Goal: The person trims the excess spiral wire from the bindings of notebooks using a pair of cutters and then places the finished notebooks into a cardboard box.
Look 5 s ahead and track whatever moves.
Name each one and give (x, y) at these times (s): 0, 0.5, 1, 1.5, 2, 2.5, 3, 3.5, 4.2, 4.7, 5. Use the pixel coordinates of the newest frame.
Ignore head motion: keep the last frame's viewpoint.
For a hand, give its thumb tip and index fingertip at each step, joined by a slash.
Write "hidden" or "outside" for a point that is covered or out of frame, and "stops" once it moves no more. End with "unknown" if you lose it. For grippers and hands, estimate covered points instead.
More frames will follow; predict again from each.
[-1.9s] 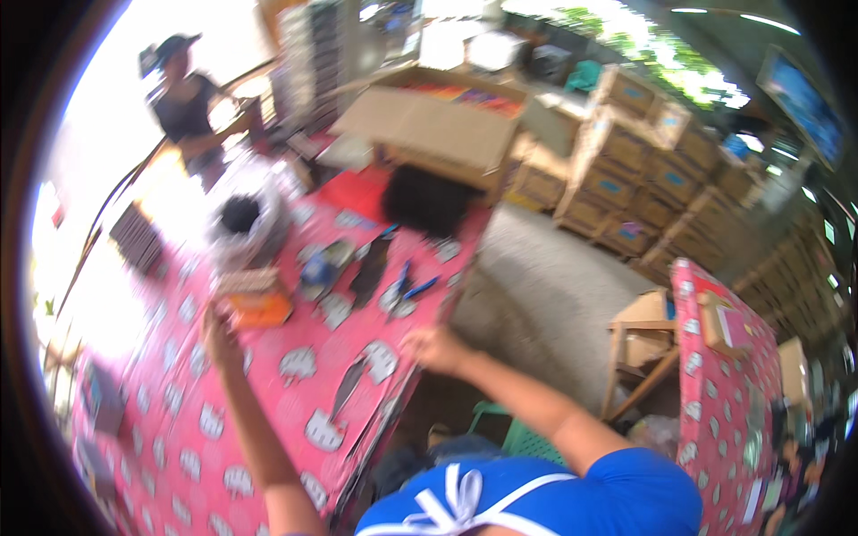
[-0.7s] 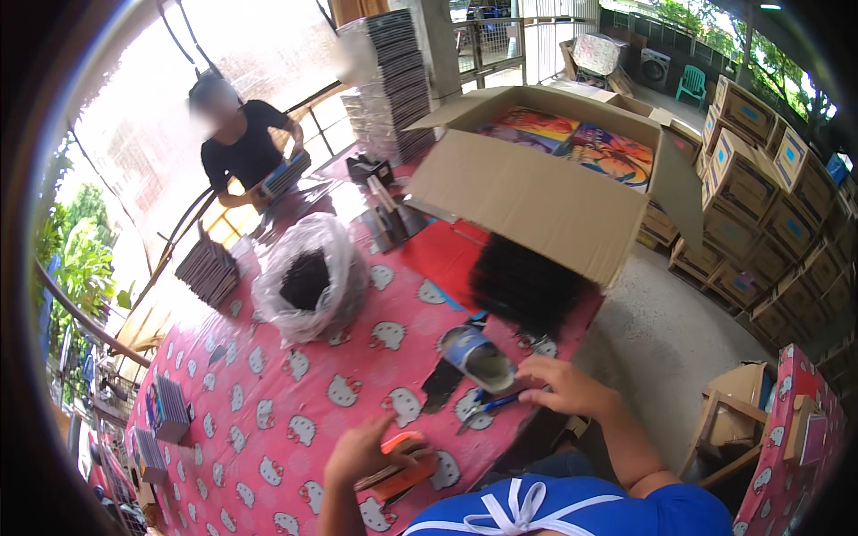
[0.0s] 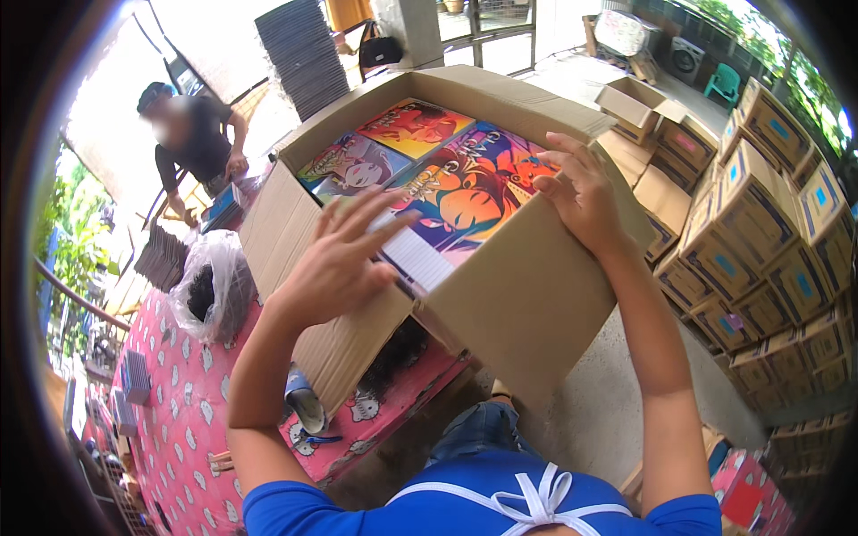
left hand: (393, 272)/(399, 216) (442, 316)/(427, 261) (439, 312)/(419, 259) (432, 260)/(411, 229) (475, 227)/(483, 197) (476, 230)/(487, 197) (476, 224)/(481, 192) (484, 180)/(474, 148) (481, 164)/(471, 131) (492, 195)/(494, 163) (491, 203)/(497, 172)
right hand: (547, 183)/(552, 169) (579, 210)/(566, 195) (579, 167)/(581, 145) (573, 119)/(563, 110) (528, 176)/(538, 157) (518, 178)/(520, 180) (500, 158)/(504, 174) (496, 156)/(514, 165) (486, 110)/(482, 148) (498, 154)/(497, 160) (501, 159)/(499, 167)

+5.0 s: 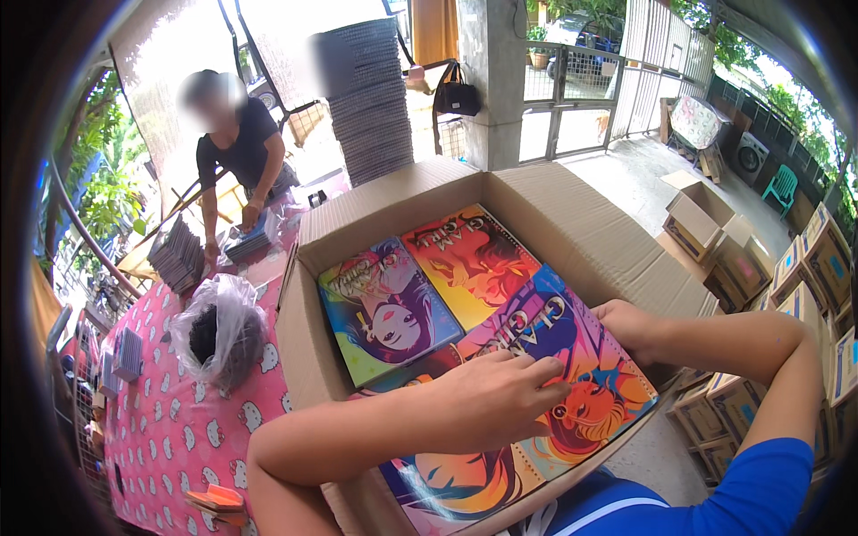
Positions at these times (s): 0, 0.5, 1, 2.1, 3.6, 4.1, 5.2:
stack of Glam Girl notebooks with blonde girl cover: (563, 368) (562, 365) (567, 363) (580, 343) (239, 414) stops
stack of Glam Girl notebooks with blonde girl cover: hidden hidden hidden (523, 433) (523, 433) (549, 384) (503, 419)
left hand: (542, 435)/(563, 389) (535, 433)/(554, 393) (534, 432)/(555, 389) (532, 305)/(473, 221) (223, 418)/(233, 420) (223, 417)/(240, 430) (225, 415)/(242, 427)
right hand: (571, 330)/(565, 337) (556, 338)/(551, 351) (573, 331)/(568, 331) (594, 336)/(579, 304) (577, 338)/(600, 318) (575, 340)/(574, 350) (568, 354)/(566, 345)

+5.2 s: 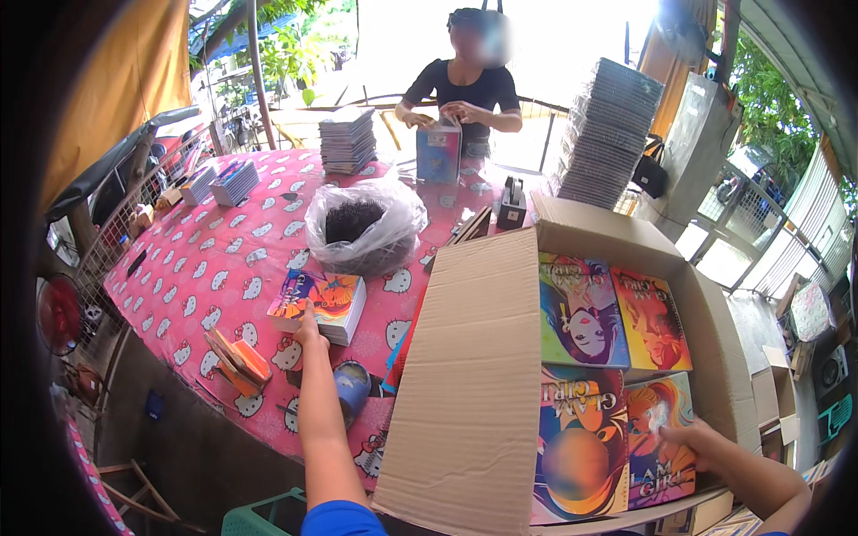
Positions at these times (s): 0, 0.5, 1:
stack of Glam Girl notebooks with blonde girl cover: (319, 303) (310, 302) (386, 346)
stack of Glam Girl notebooks with blonde girl cover: (660, 440) (710, 432) hidden
left hand: (306, 296)/(309, 316) (287, 288)/(282, 301) (366, 104)/(400, 129)
right hand: (663, 431)/(660, 425) (721, 408)/(717, 382) unknown

